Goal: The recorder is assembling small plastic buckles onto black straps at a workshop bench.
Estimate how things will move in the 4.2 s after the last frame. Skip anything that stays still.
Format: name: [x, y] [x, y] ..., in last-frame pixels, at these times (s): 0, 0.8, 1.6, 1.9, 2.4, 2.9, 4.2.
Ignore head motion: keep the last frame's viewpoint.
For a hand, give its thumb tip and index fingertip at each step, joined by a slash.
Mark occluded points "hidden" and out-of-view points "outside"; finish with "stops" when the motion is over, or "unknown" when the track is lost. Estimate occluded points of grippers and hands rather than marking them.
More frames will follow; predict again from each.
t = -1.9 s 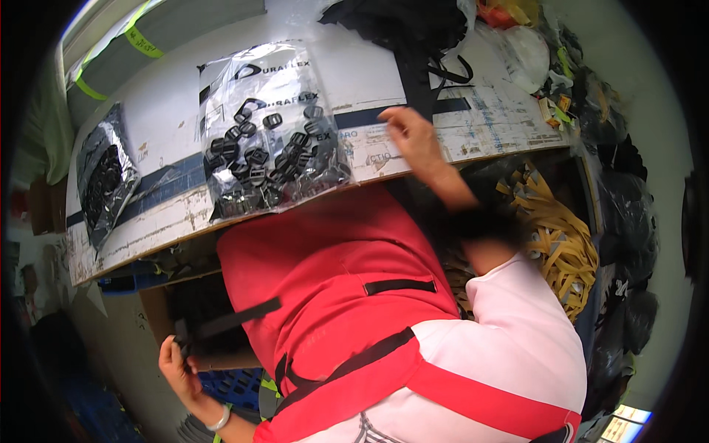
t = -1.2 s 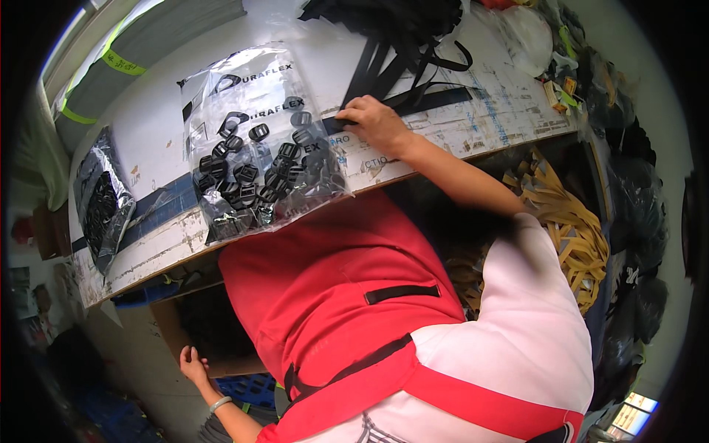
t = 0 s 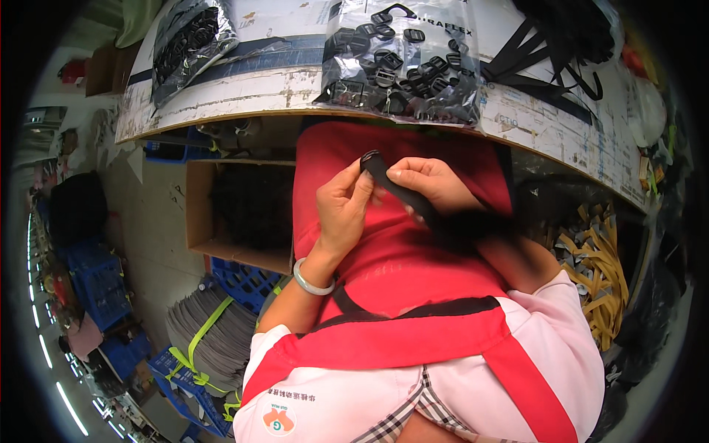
black webbing strap: [403, 192] [385, 178] [262, 223] hidden hidden hidden hidden
black plastic buckle: [370, 159] [378, 162] [236, 231] hidden hidden hidden hidden
handful of black buckles: hidden hidden hidden hidden hidden [397, 27] [412, 123]
left hand: [372, 172]/[378, 159] [367, 167]/[375, 157] [245, 238]/[244, 224] [306, 120]/[299, 106] [322, 92]/[321, 89] [423, 39]/[385, 13] [431, 101]/[434, 96]
right hand: [394, 174]/[390, 187] [390, 185]/[392, 173] [381, 149]/[384, 159] [372, 203]/[372, 206] [378, 194]/[377, 196] [381, 192]/[378, 191] [448, 108]/[439, 118]

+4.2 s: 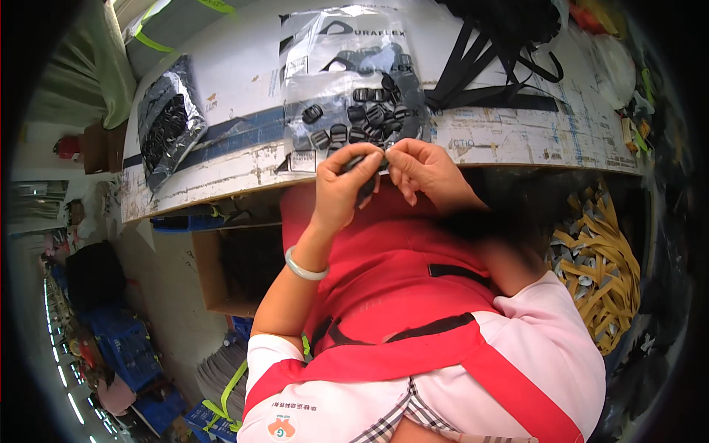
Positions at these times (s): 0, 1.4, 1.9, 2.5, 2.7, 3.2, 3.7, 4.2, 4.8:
handful of black buckles: [361, 181] [359, 234] [362, 241] [361, 231] [362, 236] [349, 240] [345, 241] [266, 294] [330, 280]
black plastic buckle: [384, 161] [372, 201] [374, 205] [377, 203] [378, 213] [363, 211] [372, 217] [279, 275] hidden
black webbing strap: hidden [465, 112] [447, 176] [404, 235] [407, 235] [383, 228] [377, 234] [308, 280] hidden
left hand: [374, 155]/[377, 147] [360, 202]/[370, 211] [375, 213]/[382, 211] [381, 217]/[379, 207] [379, 224]/[379, 212] [359, 212]/[367, 211] [367, 226]/[365, 216] [267, 272]/[269, 264] [334, 256]/[346, 246]
right hand: [391, 157]/[387, 167] [470, 124]/[463, 107] [435, 195]/[435, 189] [388, 204]/[386, 212] [387, 206]/[380, 210] [383, 218]/[380, 213] [376, 216]/[378, 209] [368, 197]/[370, 204] [345, 248]/[348, 249]

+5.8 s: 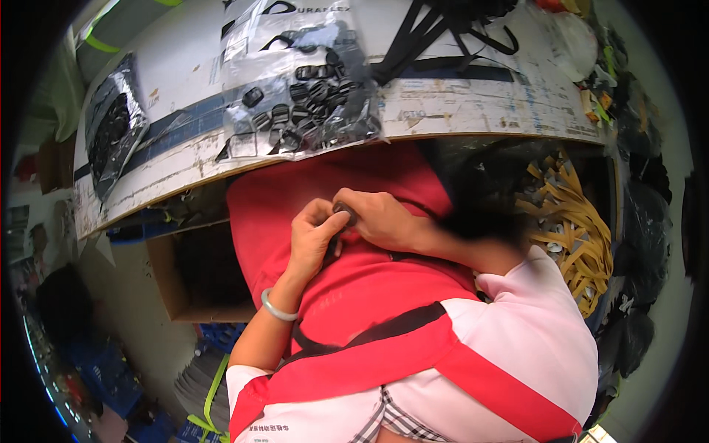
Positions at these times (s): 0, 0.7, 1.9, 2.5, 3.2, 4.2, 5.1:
handful of black buckles: [331, 246] [333, 251] [321, 227] [302, 219] [307, 239] [288, 249] [264, 244]
black plastic buckle: [342, 210] [342, 228] [334, 186] [324, 191] [317, 196] [312, 218] hidden
black webbing strap: hidden hidden [371, 214] [363, 220] [353, 225] [320, 233] hidden
left hand: [344, 214]/[341, 216] [353, 231]/[352, 228] [334, 201]/[338, 200] [325, 208]/[323, 200] [308, 203]/[317, 198] [300, 223]/[301, 215] [266, 219]/[272, 216]
right hand: [345, 218]/[343, 209] [360, 235]/[353, 229] [365, 195]/[368, 201] [348, 201]/[348, 210] [329, 201]/[325, 198] [317, 208]/[322, 220] [297, 241]/[306, 243]

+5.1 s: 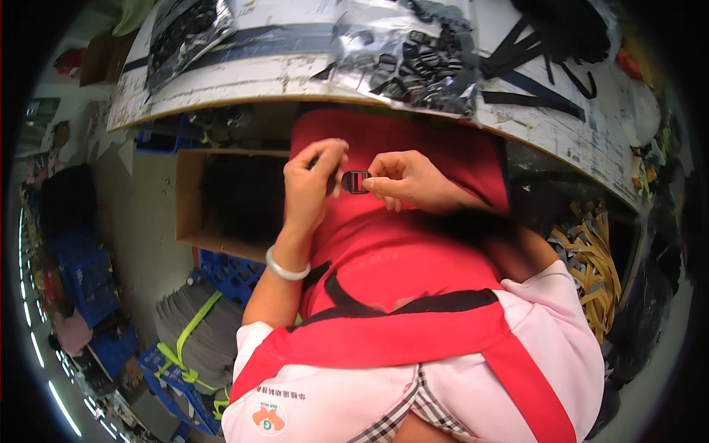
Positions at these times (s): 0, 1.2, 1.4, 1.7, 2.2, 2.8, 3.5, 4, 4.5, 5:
handful of black buckles: [329, 179] [367, 168] [366, 168] [369, 172] [370, 176] [368, 177] [366, 181] [359, 182] [345, 183] [250, 222]
black plastic buckle: [356, 182] [401, 152] [400, 149] [400, 152] [396, 156] [390, 160] [394, 160] [380, 152] [382, 178] hidden
black webbing strap: [530, 101] [435, 192] [432, 189] [429, 188] [424, 191] [416, 195] [417, 188] [398, 171] [378, 193] hidden
left hand: [341, 153]/[346, 154] [397, 160]/[397, 154] [395, 162]/[395, 155] [394, 167]/[393, 158] [392, 169]/[393, 159] [388, 170]/[389, 162] [387, 172]/[387, 164] [376, 156]/[380, 153] [371, 179]/[374, 175] [268, 220]/[256, 183]
right hand: [366, 186]/[371, 192] [416, 158]/[411, 173] [415, 156]/[411, 172] [409, 153]/[408, 166] [403, 153]/[400, 142] [398, 152]/[394, 140] [402, 159]/[397, 157] [403, 166]/[401, 160] [388, 167]/[383, 174] [338, 198]/[334, 196]

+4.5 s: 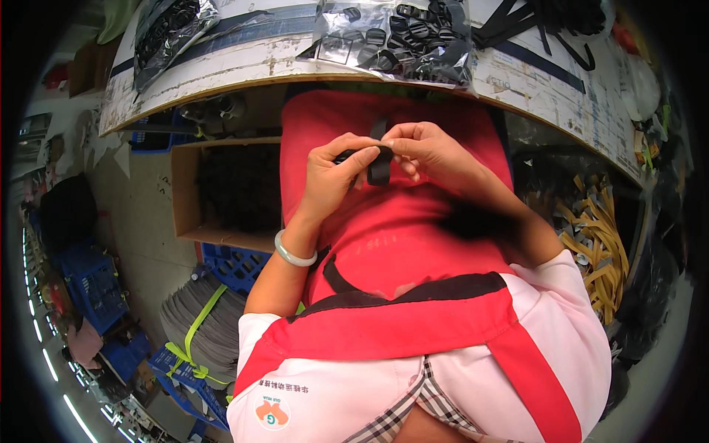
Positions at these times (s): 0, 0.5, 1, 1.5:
handful of black buckles: [345, 157] [247, 202] [349, 171] [360, 189]
black plastic buckle: hidden hidden [360, 163] [382, 166]
left hand: [371, 152]/[375, 148] [265, 199]/[252, 162] [368, 179]/[366, 132] [370, 160]/[379, 173]
right hand: [389, 139]/[384, 147] [337, 173]/[333, 171] [368, 166]/[372, 163] [403, 147]/[401, 138]

